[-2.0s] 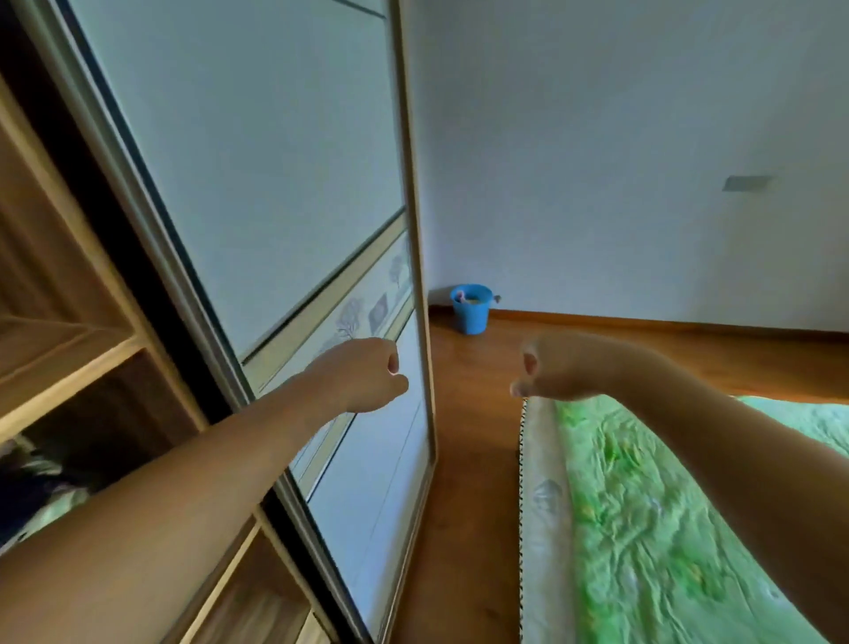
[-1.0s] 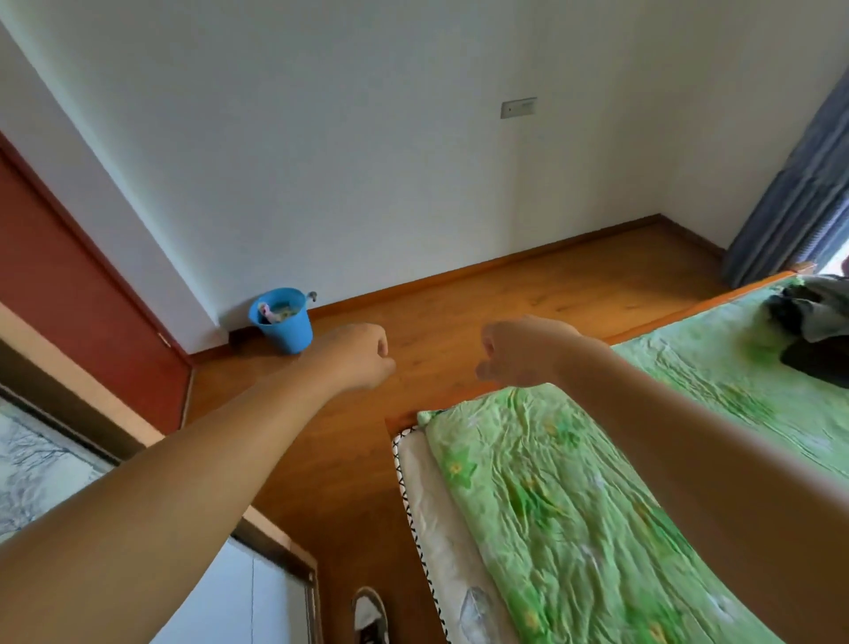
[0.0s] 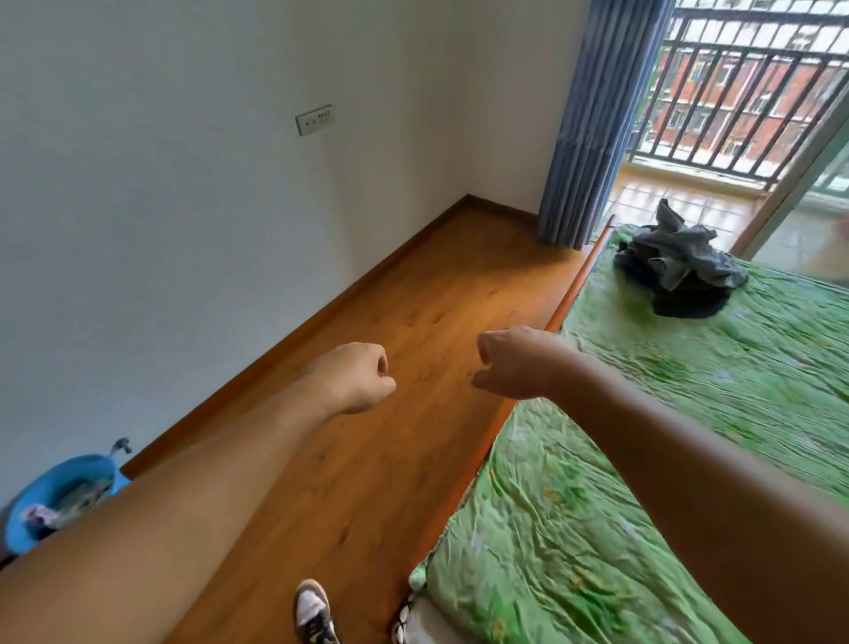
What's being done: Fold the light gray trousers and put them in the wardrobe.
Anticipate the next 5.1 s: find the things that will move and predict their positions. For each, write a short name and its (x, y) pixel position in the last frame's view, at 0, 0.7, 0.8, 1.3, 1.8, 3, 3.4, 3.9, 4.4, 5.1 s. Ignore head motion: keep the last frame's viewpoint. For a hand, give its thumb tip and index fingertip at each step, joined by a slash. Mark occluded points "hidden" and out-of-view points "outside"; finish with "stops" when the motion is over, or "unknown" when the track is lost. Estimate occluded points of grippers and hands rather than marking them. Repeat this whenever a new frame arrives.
light gray trousers: (685, 250) (685, 250) (685, 250) (685, 250) (685, 250) (685, 250) (690, 244) (682, 252) (728, 200) (819, 164)
left hand: (389, 375)/(388, 364) (287, 262)/(289, 259) (306, 253)/(309, 251) (433, 196)/(435, 195) (536, 163)/(538, 163) (671, 168)/(677, 172) (691, 209)/(713, 215) (710, 228)/(712, 231) (790, 171)/(790, 176) outside
right hand: (467, 370)/(481, 357) (361, 273)/(379, 270) (376, 269)/(394, 267) (486, 215)/(502, 218) (573, 186)/(586, 190) (694, 193)/(705, 202) (689, 220)/(703, 230) (710, 231)/(709, 231) (826, 145)/(825, 142) outside

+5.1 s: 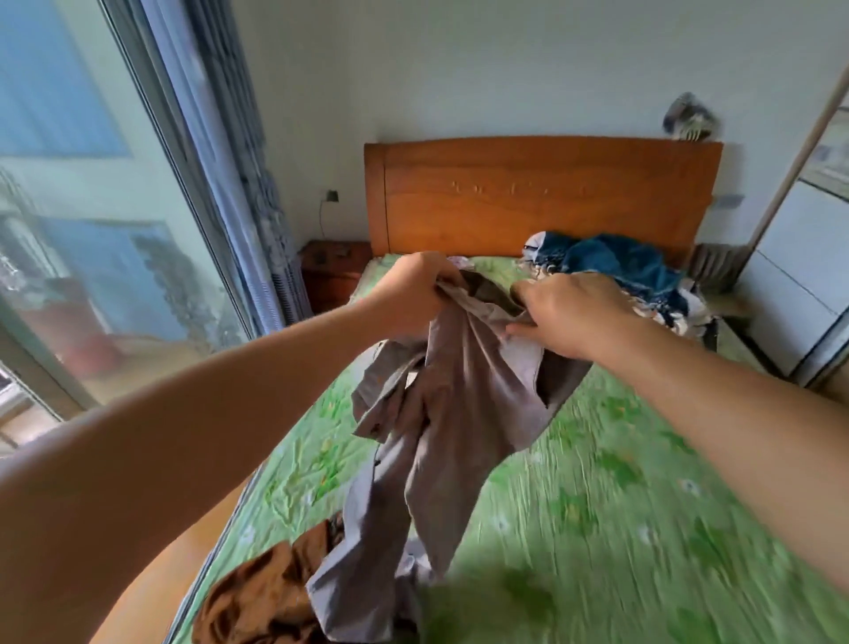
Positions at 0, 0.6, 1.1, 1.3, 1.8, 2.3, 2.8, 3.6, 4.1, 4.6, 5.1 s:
light gray trousers: (444, 418) (508, 403) (485, 381) (481, 376) (487, 360) (493, 368) (496, 367) (482, 396) (464, 396) (511, 368) (526, 367)
left hand: (434, 302)/(459, 293) (418, 398)/(434, 393) (387, 274)/(403, 259) (400, 255)/(374, 260) (386, 212)/(404, 235) (428, 245)/(439, 254) (462, 256)/(507, 245) (537, 265)/(506, 269) (453, 265)/(499, 239) (436, 265)/(454, 233) (445, 271)/(456, 254)
right hand: (501, 324)/(525, 295) (584, 256)/(562, 252) (576, 276)/(610, 281) (586, 250)/(616, 265) (642, 204)/(615, 212) (574, 221)/(590, 228) (580, 219)/(577, 210) (536, 232)/(515, 248) (538, 295)/(532, 278) (562, 204)/(599, 216) (593, 195)/(622, 213)

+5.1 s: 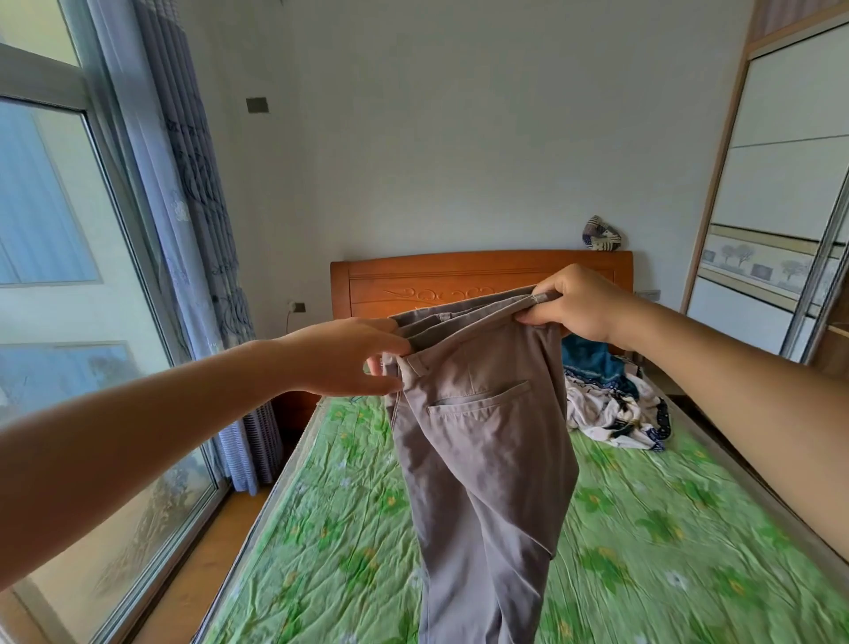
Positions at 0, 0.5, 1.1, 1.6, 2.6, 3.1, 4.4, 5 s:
light gray trousers: (484, 465) (448, 375) (479, 388) (481, 382) (387, 362) (404, 357) (551, 385) (578, 402)
left hand: (403, 384)/(412, 368) (386, 198)/(389, 196) (389, 229)/(379, 214) (482, 223)/(474, 198) (363, 154)/(343, 150) (364, 139)/(345, 136) outside (544, 175)/(582, 157)
right hand: (514, 317)/(539, 329) (535, 193)/(554, 208) (536, 216)/(546, 194) (503, 196)/(518, 140) (489, 362)/(486, 362) (488, 344)/(491, 321) outside (735, 180)/(727, 159)

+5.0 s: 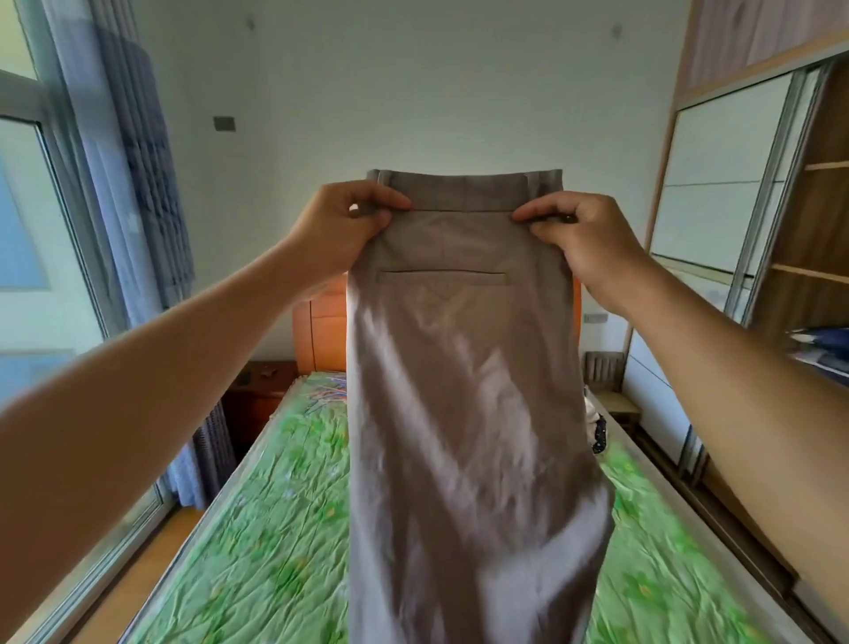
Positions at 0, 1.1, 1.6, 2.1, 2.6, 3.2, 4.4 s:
light gray trousers: (471, 412) outside outside outside outside outside outside
left hand: (384, 218)/(405, 206) (410, 508)/(406, 491) outside outside outside outside (435, 628)/(426, 600)
right hand: (531, 228)/(513, 213) (457, 499)/(460, 492) outside outside outside outside (457, 634)/(463, 604)

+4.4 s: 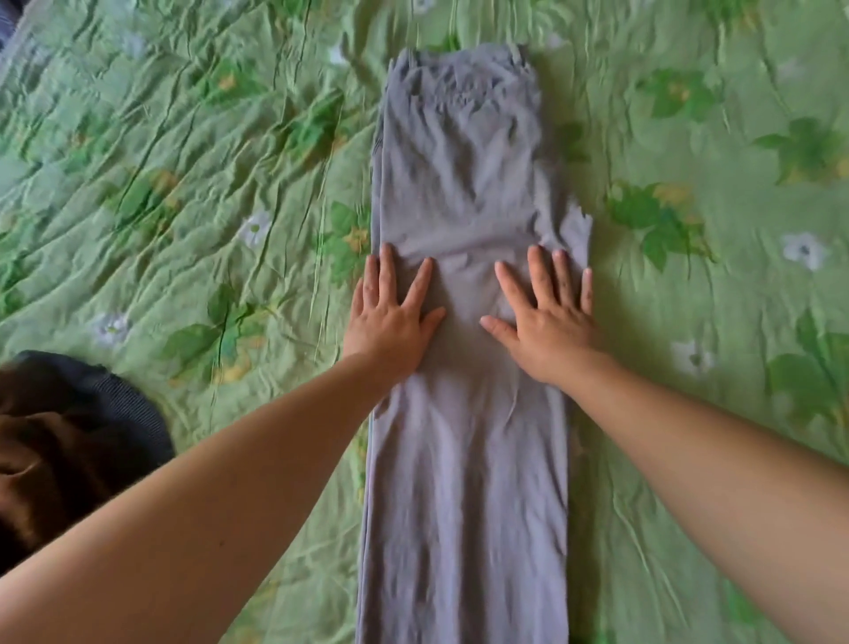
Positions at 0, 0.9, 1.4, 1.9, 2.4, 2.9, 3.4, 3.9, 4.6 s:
light gray trousers: (471, 359) (471, 359) (471, 359) (471, 359) (471, 359) (468, 431) (475, 387) (476, 352) (470, 365)
left hand: (439, 307)/(424, 258) (415, 178)/(405, 147) (429, 300)/(413, 254) (418, 616)/(406, 511) outside outside (363, 539)/(414, 470) (407, 432)/(415, 429) (395, 541)/(407, 514)
right hand: (485, 319)/(503, 267) (461, 205)/(476, 159) (462, 315)/(483, 269) (488, 630)/(515, 544) outside outside (556, 540)/(515, 491) (528, 399)/(506, 413) (529, 540)/(516, 521)

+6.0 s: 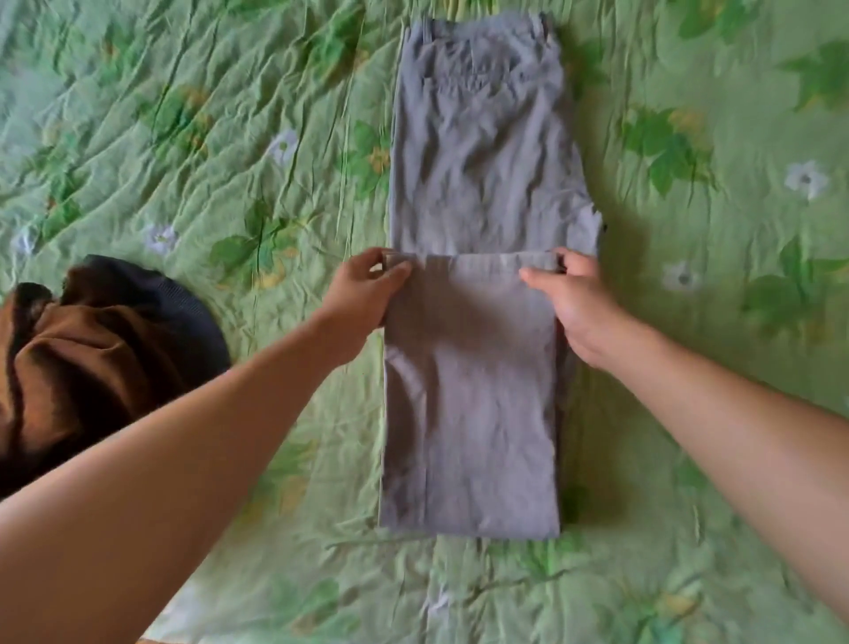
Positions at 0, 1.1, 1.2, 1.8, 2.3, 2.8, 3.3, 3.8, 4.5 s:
light gray trousers: (480, 285) (480, 287) (483, 314) (480, 331) (483, 308) (483, 304) (483, 304) (483, 304) (478, 299)
left hand: (411, 267)/(411, 267) (405, 456)/(412, 463) (404, 495)/(411, 500) (411, 317)/(417, 319) (414, 204)/(398, 147) (464, 157)/(456, 112) (462, 277)/(452, 225) (422, 336)/(406, 282) (424, 333)/(406, 283)
right hand: (514, 279)/(516, 269) (522, 461)/(529, 462) (521, 504)/(525, 502) (503, 324)/(503, 324) (530, 204)/(550, 175) (479, 154)/(499, 110) (491, 279)/(504, 227) (606, 342)/(609, 297) (599, 306)/(593, 271)

